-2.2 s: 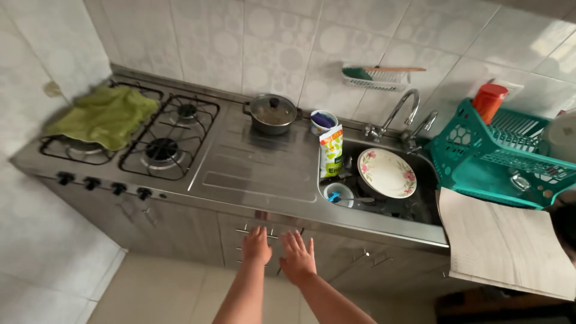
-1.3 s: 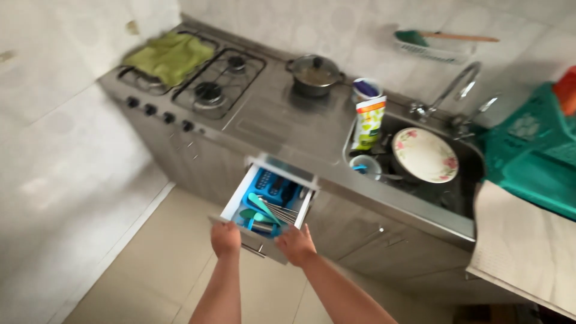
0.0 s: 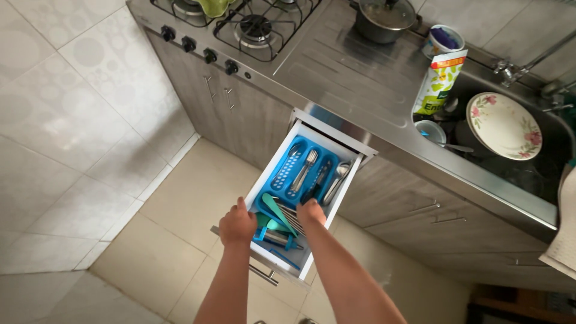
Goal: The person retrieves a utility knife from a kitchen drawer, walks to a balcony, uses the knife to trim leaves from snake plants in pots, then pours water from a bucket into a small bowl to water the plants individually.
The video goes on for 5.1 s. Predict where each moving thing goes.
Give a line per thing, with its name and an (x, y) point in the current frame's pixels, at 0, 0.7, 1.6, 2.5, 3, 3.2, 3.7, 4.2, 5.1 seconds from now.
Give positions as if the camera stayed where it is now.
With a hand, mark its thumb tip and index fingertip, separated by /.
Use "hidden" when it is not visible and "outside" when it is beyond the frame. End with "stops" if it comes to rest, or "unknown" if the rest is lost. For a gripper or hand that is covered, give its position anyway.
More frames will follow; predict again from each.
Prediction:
black-handled utility knife: (317, 182) (317, 182) (321, 173) (355, 156) (352, 160) (355, 144) (385, 145) outside hidden
kitchen drawer with blue cutlery tray: (297, 200) (297, 201) (299, 198) (308, 173) (319, 147) (326, 133) (332, 136) hidden hidden
left hand: (248, 212)/(240, 199) (250, 213)/(242, 203) (249, 208)/(242, 201) (273, 193)/(261, 204) (306, 149)/(308, 150) (324, 137)/(321, 137) (375, 160)/(382, 160) outside outside
right hand: (298, 206)/(311, 205) (307, 206)/(316, 201) (312, 185)/(321, 185) (361, 184)/(353, 179) (345, 176)/(345, 175) (350, 159)/(353, 157) (378, 159)/(378, 158) outside unknown

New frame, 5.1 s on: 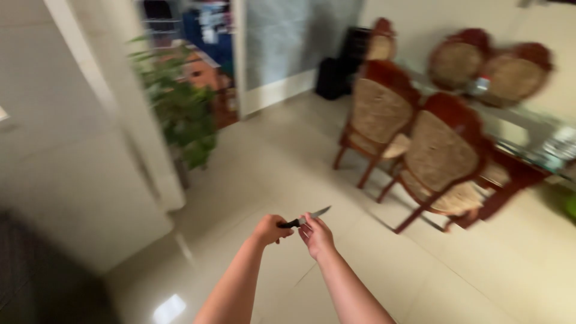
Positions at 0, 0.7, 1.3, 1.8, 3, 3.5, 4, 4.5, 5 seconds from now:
black-handled utility knife: (301, 221) (428, 200) (519, 216) outside outside outside outside outside outside
left hand: (293, 232)/(287, 230) (412, 190)/(407, 189) (503, 199)/(499, 199) (571, 204)/(570, 206) outside outside outside outside outside
right hand: (307, 216)/(306, 217) (454, 205)/(451, 206) (547, 227)/(547, 228) outside outside outside outside outside outside

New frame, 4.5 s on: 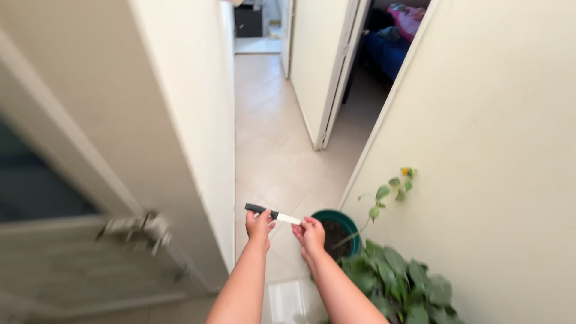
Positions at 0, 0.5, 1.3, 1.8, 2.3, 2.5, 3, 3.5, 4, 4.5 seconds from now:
black-handled utility knife: (275, 215) (272, 142) (265, 69) (260, 42) (259, 26) (254, 19) (252, 5) outside outside outside
left hand: (268, 210)/(262, 209) (271, 141)/(269, 141) (264, 69)/(263, 70) (258, 41)/(258, 42) (257, 26)/(258, 28) (253, 18)/(253, 20) (252, 3)/(252, 5) outside outside outside
right hand: (305, 219)/(305, 216) (295, 145)/(296, 144) (281, 67)/(281, 67) (271, 38)/(271, 39) (269, 24)/(269, 25) (264, 17)/(264, 18) (261, 4)/(261, 5) outside outside outside

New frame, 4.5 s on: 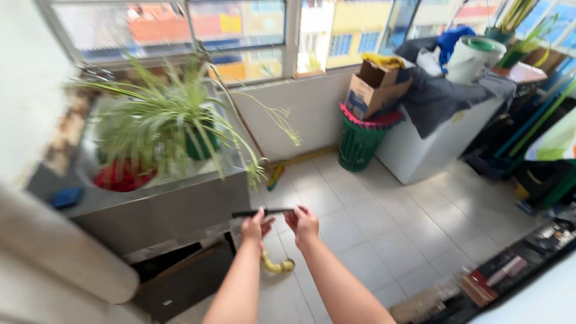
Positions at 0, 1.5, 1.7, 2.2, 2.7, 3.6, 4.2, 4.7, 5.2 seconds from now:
black-handled utility knife: (264, 212) (477, 105) (493, 98) (526, 64) (524, 57) (479, 56) (478, 53) (481, 50) (484, 47)
left hand: (262, 209)/(264, 209) (478, 118)/(475, 120) (484, 111)/(488, 109) (516, 79)/(520, 75) (514, 70)/(504, 66) (474, 65)/(468, 64) (475, 63)/(470, 62) (476, 53)/(473, 52) (495, 35)/(490, 32)
right hand: (297, 207)/(297, 206) (475, 113)/(480, 115) (486, 107)/(493, 103) (521, 75)/(524, 75) (523, 68)/(524, 68) (505, 37)/(504, 37) (502, 28)/(501, 28) (508, 27)/(507, 25) (506, 28)/(504, 29)

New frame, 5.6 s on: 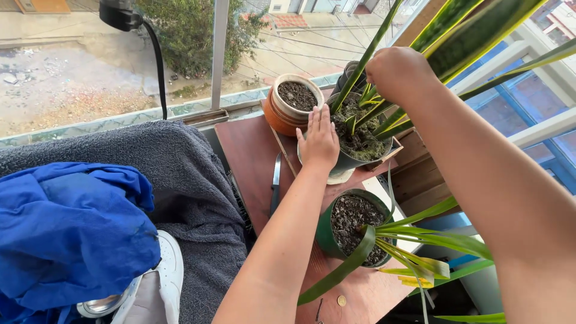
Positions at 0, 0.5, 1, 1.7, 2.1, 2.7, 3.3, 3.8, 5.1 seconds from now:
small weed sprig: hidden (264, 155) (266, 167) stops
right hand: (382, 83)/(377, 84) (272, 146)/(275, 148) (271, 127)/(273, 123) (344, 123)/(349, 118) (316, 113)/(317, 107) (290, 154)/(287, 149) (277, 146)/(280, 139) (370, 104)/(371, 96) (277, 149)/(275, 143)

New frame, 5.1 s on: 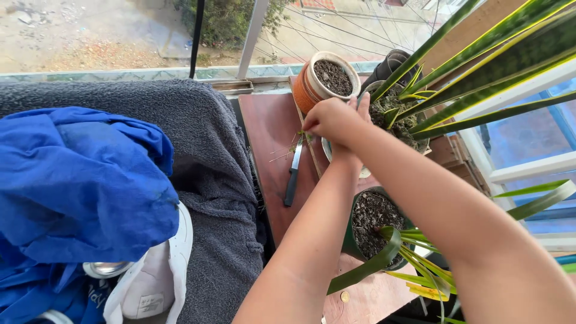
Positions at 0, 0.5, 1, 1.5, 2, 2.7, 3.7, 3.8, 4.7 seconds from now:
black-handled utility knife: (293, 171) (293, 171) (293, 171) (293, 171) (293, 171) hidden (295, 165) (294, 163) (403, 125)
left hand: (366, 120)/(363, 95) (364, 120)/(364, 96) (371, 120)/(371, 97) (363, 117)/(365, 94) (364, 117)/(366, 94) (339, 97)/(346, 91) (274, 150)/(268, 144) (273, 148)/(270, 142) (364, 130)/(357, 104)
right hand: (313, 131)/(311, 125) (304, 146)/(299, 142) (473, 147)/(478, 153) (413, 106)/(414, 100) (430, 102)/(429, 104) (428, 134)/(429, 132) (286, 185)/(292, 185) (283, 179)/(290, 181) (418, 149)/(406, 126)

